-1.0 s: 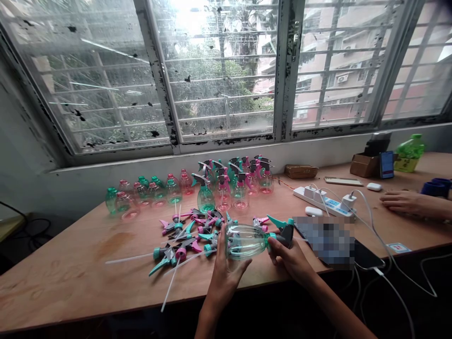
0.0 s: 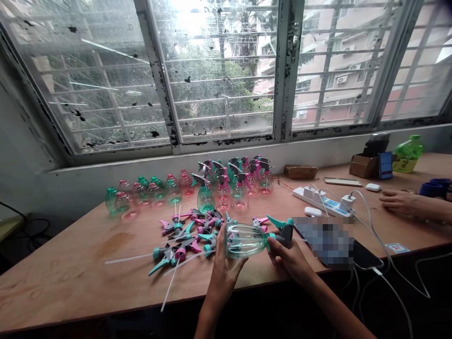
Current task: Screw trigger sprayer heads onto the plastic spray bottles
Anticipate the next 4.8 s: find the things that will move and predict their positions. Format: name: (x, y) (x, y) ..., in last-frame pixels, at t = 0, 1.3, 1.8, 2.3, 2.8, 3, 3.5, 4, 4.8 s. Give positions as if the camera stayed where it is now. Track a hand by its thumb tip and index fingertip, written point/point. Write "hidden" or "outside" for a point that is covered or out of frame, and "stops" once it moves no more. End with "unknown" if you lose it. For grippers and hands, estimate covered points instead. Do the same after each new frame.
right hand: (269, 238)/(268, 236) (269, 238)/(268, 237) (268, 239)/(269, 238) (267, 238)/(268, 238) (268, 237)/(268, 241) (269, 237)/(269, 243) (267, 238)/(269, 247) (266, 239)/(266, 242) (267, 238)/(266, 242)

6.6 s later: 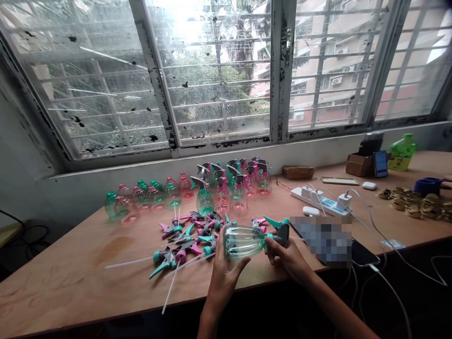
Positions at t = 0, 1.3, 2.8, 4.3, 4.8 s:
left hand: (245, 255)/(224, 227) (243, 257)/(224, 234) (239, 257)/(225, 241) (238, 256)/(226, 242) (236, 255)/(229, 245)

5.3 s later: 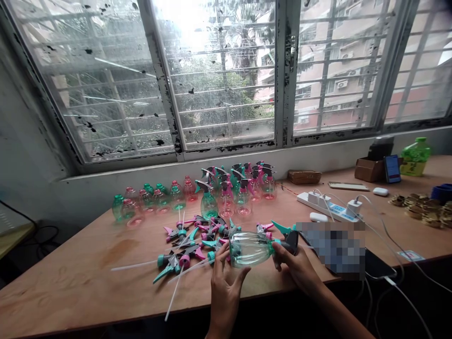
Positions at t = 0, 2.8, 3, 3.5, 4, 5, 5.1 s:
right hand: (273, 243)/(275, 256) (272, 246)/(272, 247) stops

